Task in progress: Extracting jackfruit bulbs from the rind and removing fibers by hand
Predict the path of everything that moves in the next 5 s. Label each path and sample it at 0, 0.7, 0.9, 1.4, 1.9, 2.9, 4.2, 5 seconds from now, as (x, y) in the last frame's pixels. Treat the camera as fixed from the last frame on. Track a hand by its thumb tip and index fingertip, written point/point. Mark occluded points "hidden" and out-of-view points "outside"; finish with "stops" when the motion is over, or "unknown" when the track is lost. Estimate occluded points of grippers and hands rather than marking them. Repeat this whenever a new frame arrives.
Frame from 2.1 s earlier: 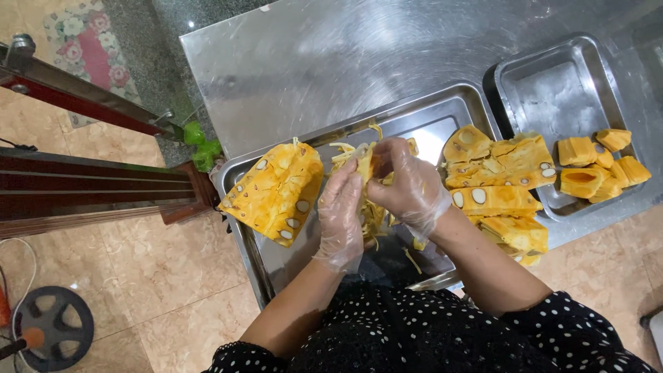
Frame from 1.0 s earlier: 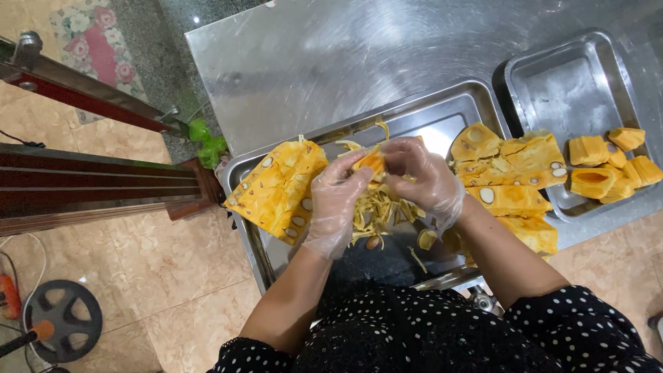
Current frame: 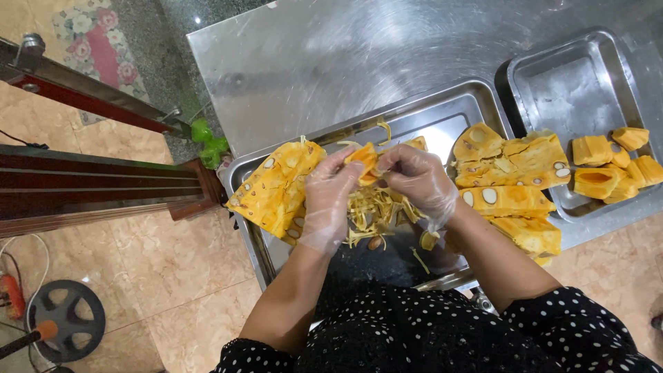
yellow jackfruit bulb: (364, 164) (372, 166) (372, 168) (353, 164) (366, 173) (360, 160) (346, 186) (348, 182)
left hand: (366, 166)/(358, 150) (368, 165)/(362, 151) (361, 163)/(358, 152) (339, 157)/(346, 147) (349, 156)/(364, 155) (352, 151)/(374, 144) (346, 176)/(349, 163) (349, 182)/(351, 160)
right hand: (381, 180)/(375, 169) (387, 174)/(390, 163) (403, 168)/(404, 157) (394, 180)/(401, 179) (389, 178)/(391, 148) (367, 180)/(374, 168) (359, 194)/(363, 186) (358, 186)/(360, 181)

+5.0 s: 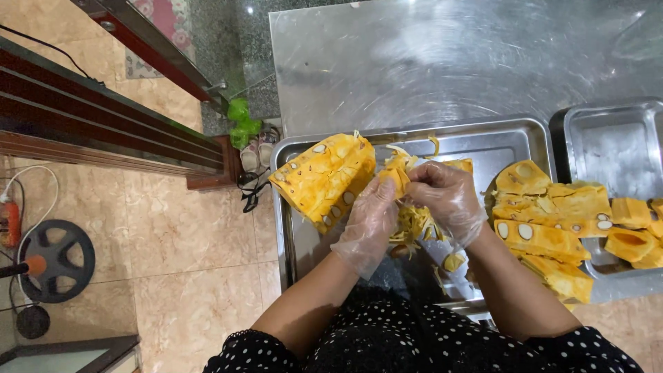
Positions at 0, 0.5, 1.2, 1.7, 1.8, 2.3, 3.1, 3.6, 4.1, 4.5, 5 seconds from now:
yellow jackfruit bulb: (393, 180) (388, 178) (396, 175) (396, 176) (396, 176) (397, 175) (392, 178) (387, 173) (388, 177) (383, 172) (361, 158)
pale jackfruit fiber strip: hidden hidden hidden hidden hidden hidden hidden hidden hidden (390, 186) (417, 188)
left hand: (398, 179)/(398, 161) (392, 181)/(395, 160) (398, 189)/(398, 154) (399, 190)/(400, 155) (398, 191)/(399, 156) (400, 193)/(401, 156) (406, 203)/(398, 156) (391, 187)/(391, 150) (384, 189)/(389, 158) (386, 164)/(400, 146) (343, 151)/(360, 135)
right hand: (402, 186)/(404, 182) (406, 178)/(404, 177) (408, 180)/(409, 179) (410, 180)/(408, 180) (410, 178)/(408, 180) (408, 179)/(409, 184) (404, 181)/(406, 184) (403, 176)/(400, 179) (400, 185)/(402, 188) (385, 195)/(392, 187) (430, 195)/(434, 196)

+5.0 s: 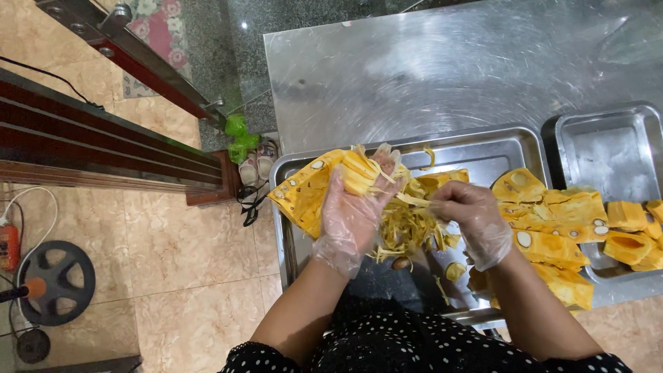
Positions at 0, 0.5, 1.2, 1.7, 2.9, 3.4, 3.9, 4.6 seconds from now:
yellow jackfruit bulb: (357, 173) (381, 173) (382, 180) (380, 184) (386, 190) (384, 194) (374, 182) (390, 187)
left hand: (339, 167)/(355, 150) (376, 167)/(382, 151) (373, 165)/(380, 164) (375, 162)/(379, 164) (400, 191)/(397, 168) (389, 184)/(390, 172) (364, 178)/(371, 168) (393, 187)/(387, 172)
right hand: (427, 207)/(431, 208) (393, 188)/(402, 179) (408, 186)/(410, 182) (400, 189)/(400, 182) (406, 195)/(400, 193) (406, 198)/(403, 192) (409, 203)/(420, 190) (415, 203)/(425, 181)

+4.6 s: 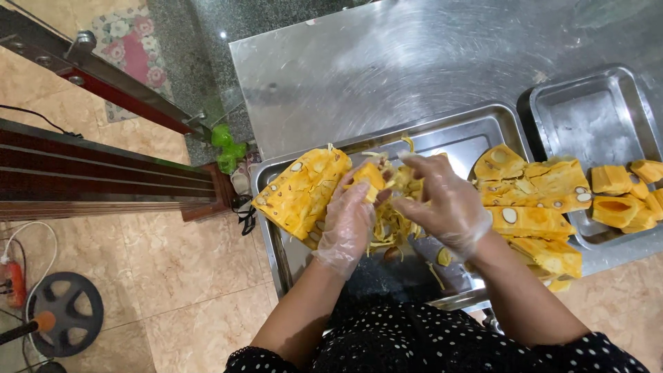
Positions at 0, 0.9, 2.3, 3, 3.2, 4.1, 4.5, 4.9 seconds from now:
yellow jackfruit bulb: (368, 181) (363, 184) (345, 170) (360, 177) (341, 176) (351, 176) (345, 172) (343, 176)
brown jackfruit seed: hidden hidden hidden hidden hidden (432, 191) (407, 249) (407, 249)
left hand: (370, 181)/(364, 167) (344, 174)/(372, 161) (320, 165)/(352, 148) (334, 168)/(366, 154) (317, 169)/(347, 153) (326, 171)/(357, 155) (322, 167)/(352, 152) (321, 172)/(350, 157)
right hand: (393, 195)/(401, 171) (393, 183)/(403, 142) (406, 180)/(416, 165) (397, 177)/(408, 171) (424, 162)/(430, 149) (448, 209)/(430, 194) (424, 209)/(430, 205) (421, 196)/(435, 207)

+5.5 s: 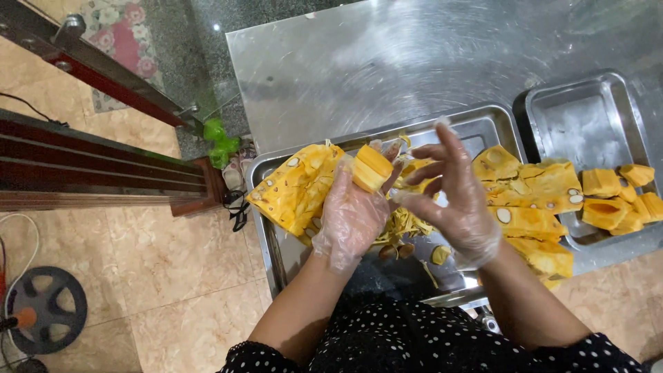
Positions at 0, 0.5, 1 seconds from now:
yellow jackfruit bulb: (370, 169) (398, 173) (458, 170)
left hand: (344, 161)/(377, 146) (373, 171)/(404, 160) (353, 165)/(393, 148)
right hand: (401, 201)/(441, 122) (387, 197)/(405, 155) (477, 162)/(456, 166)

